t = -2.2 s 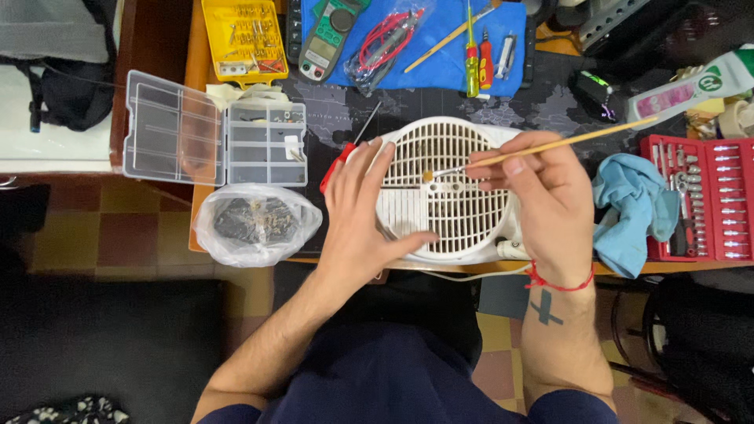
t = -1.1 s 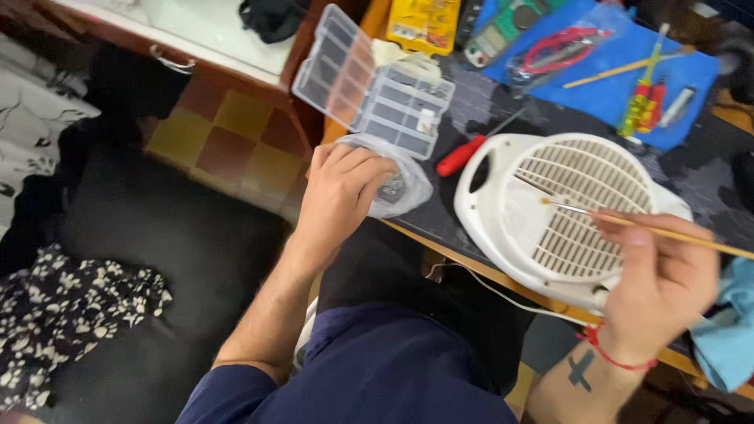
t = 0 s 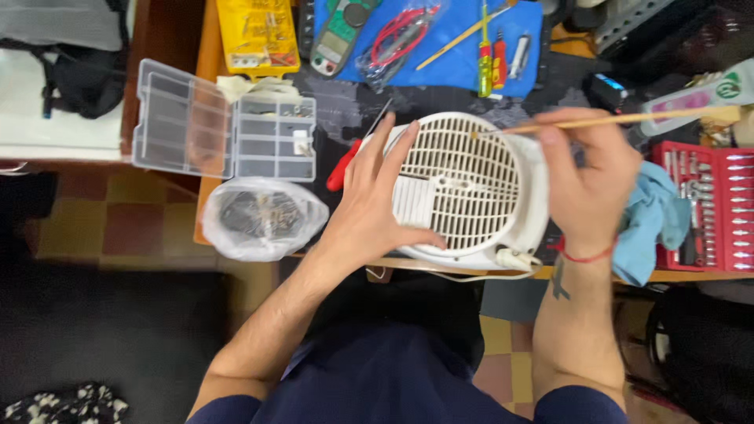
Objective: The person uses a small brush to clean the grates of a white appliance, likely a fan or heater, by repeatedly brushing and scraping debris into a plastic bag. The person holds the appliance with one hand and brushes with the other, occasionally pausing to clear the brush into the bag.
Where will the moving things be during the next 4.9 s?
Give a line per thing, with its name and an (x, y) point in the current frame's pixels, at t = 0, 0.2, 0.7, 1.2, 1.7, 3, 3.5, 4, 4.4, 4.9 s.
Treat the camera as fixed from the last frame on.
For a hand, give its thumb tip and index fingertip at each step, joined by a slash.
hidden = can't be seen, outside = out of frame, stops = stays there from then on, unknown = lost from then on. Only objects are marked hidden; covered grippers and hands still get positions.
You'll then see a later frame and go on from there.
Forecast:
thin wooden-handled paintbrush: (603, 120) (558, 99) (521, 106) (512, 100) (469, 112) (472, 105) (517, 60) (460, 109) (530, 65) (474, 115)
left hand: (445, 248)/(414, 127) (450, 261)/(414, 148) (454, 267)/(408, 160) stops
right hand: (551, 126)/(544, 120) (507, 107)/(497, 110) (472, 117)/(471, 126) (463, 113)/(458, 120) (444, 120)/(444, 123) (441, 123)/(441, 126) (470, 96)/(465, 100) (433, 122)/(437, 126) (480, 94)/(475, 100) (438, 131)/(442, 132)

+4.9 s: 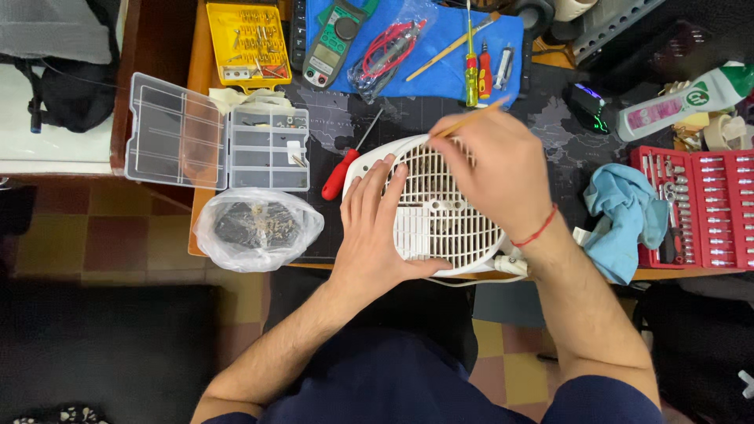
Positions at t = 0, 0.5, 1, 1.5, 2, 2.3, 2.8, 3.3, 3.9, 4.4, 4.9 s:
thin wooden-handled paintbrush: (465, 122) (533, 85) (535, 106) (511, 163) (538, 176) (497, 186) (516, 185) (562, 142) (483, 110) (508, 70) (453, 106)
left hand: (451, 266)/(401, 170) (449, 266)/(398, 170) (443, 247)/(388, 155) (430, 232)/(420, 193) (310, 208)/(316, 209) (262, 224)/(261, 229) (262, 225)/(263, 232) (424, 247)/(384, 138) (444, 269)/(402, 167) stops
right hand: (432, 138)/(435, 139) (486, 108)/(480, 105) (502, 120)/(497, 131) (494, 174)/(491, 167) (498, 189)/(502, 183) (484, 184)/(496, 181) (507, 181)/(505, 194) (532, 142)/(526, 139) (447, 122)/(450, 131) (468, 90)/(464, 97) (424, 126)/(427, 130)

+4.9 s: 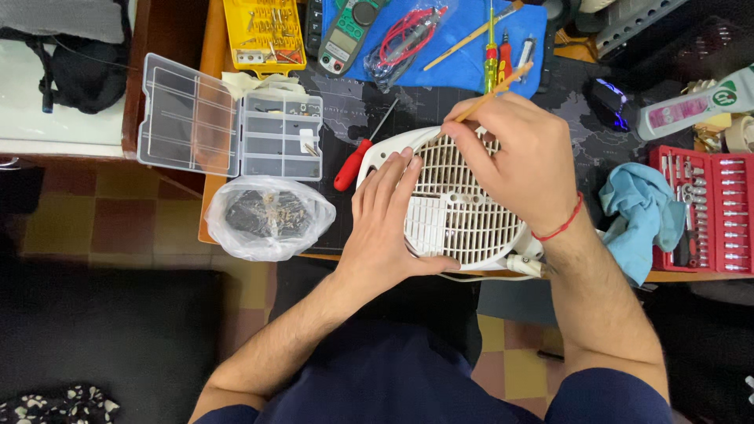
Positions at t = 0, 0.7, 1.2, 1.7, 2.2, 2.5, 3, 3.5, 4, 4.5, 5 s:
thin wooden-handled paintbrush: (481, 101) (540, 96) (512, 110) (563, 118) (530, 176) (504, 181) (504, 187) (494, 200) (559, 194) (604, 160) (541, 137)
left hand: (457, 269)/(415, 163) (459, 269)/(415, 164) (458, 269)/(413, 163) (453, 247)/(404, 148) (429, 234)/(415, 186) (407, 230)/(399, 213) (335, 221)/(337, 221) (259, 214)/(266, 226) (276, 211)/(278, 188) (455, 252)/(426, 130) (465, 266)/(428, 155)
right hand: (448, 121)/(451, 126) (492, 110)/(484, 114) (470, 125)/(467, 129) (533, 125)/(527, 140) (515, 183)/(502, 178) (491, 190)/(488, 184) (483, 194)/(487, 188) (489, 201)/(497, 188) (552, 188)/(552, 187) (560, 150)/(552, 146) (495, 136)/(492, 143)

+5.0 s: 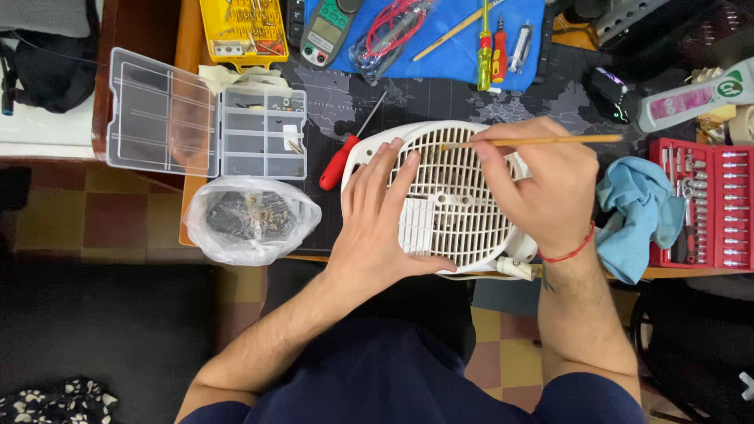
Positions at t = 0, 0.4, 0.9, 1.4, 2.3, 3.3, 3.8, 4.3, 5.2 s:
thin wooden-handled paintbrush: (530, 141) (548, 90) (542, 82) (568, 109) (546, 180) (501, 197) (579, 167) (550, 155) (527, 116)
left hand: (454, 272)/(413, 159) (453, 271)/(411, 160) (454, 269)/(409, 161) (452, 257)/(400, 148) (428, 216)/(429, 218) (219, 228)/(236, 217) (355, 234)/(343, 178) (450, 269)/(418, 149) (451, 273)/(413, 162)
right hand: (482, 140)/(479, 147) (496, 112)/(489, 117) (503, 100)/(493, 110) (531, 118)/(515, 119) (530, 188)/(530, 181) (506, 196)/(516, 189) (556, 164)/(552, 157) (505, 159)/(497, 155) (490, 143)/(483, 145)

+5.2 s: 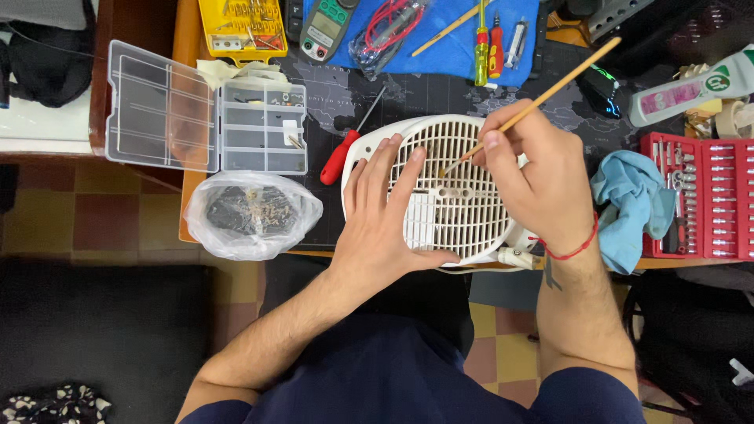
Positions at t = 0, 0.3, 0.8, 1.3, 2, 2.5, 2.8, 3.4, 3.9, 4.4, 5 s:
thin wooden-handled paintbrush: (530, 107) (503, 115) (561, 109) (559, 155) (584, 165) (546, 169) (564, 145) (543, 152) (575, 135) (493, 148) (560, 129)
left hand: (454, 265)/(418, 154) (455, 262)/(418, 154) (458, 254)/(413, 149) (458, 218)/(452, 173) (444, 223)/(402, 124) (454, 248)/(407, 152) (454, 248)/(407, 152) (452, 247)/(401, 147) (455, 248)/(406, 152) stops
right hand: (494, 134)/(487, 136) (472, 146)/(467, 148) (532, 119)/(519, 123) (539, 161)/(526, 159) (540, 164)/(533, 156) (504, 172)/(493, 170) (517, 155)/(506, 147) (532, 155)/(530, 142) (535, 145)/(508, 151) (460, 165)/(457, 170) (523, 138)/(492, 153)

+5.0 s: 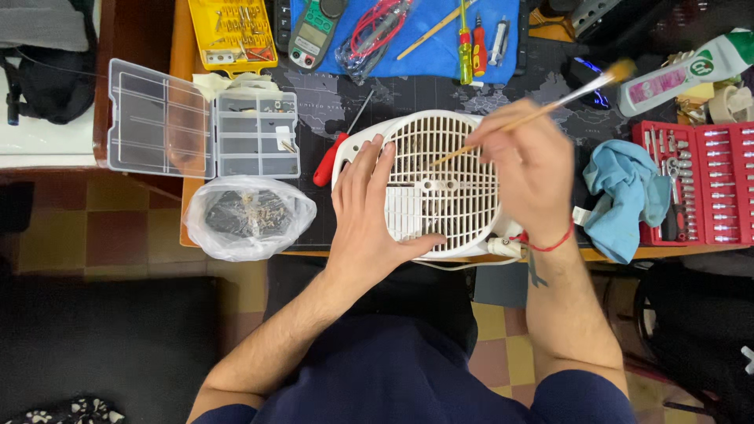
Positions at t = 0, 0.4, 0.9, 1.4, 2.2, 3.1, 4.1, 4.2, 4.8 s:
thin wooden-handled paintbrush: (530, 117) (473, 125) (536, 116) (505, 137) (478, 128) (507, 83) (544, 118) (536, 131) (503, 169)
left hand: (443, 240)/(390, 148) (445, 245)/(387, 149) (445, 255)/(387, 150) (449, 255)/(388, 152) (450, 256)/(389, 154) (450, 255)/(391, 155) (431, 221)/(379, 137) (427, 210)/(379, 132) (399, 197)/(401, 194)
right hand: (495, 127)/(469, 144) (467, 132)/(473, 77) (506, 118)/(478, 121) (474, 134)/(451, 138) (450, 132)/(437, 138) (484, 91)/(463, 112) (531, 114)/(499, 129) (532, 127)/(498, 136) (509, 165)/(475, 169)

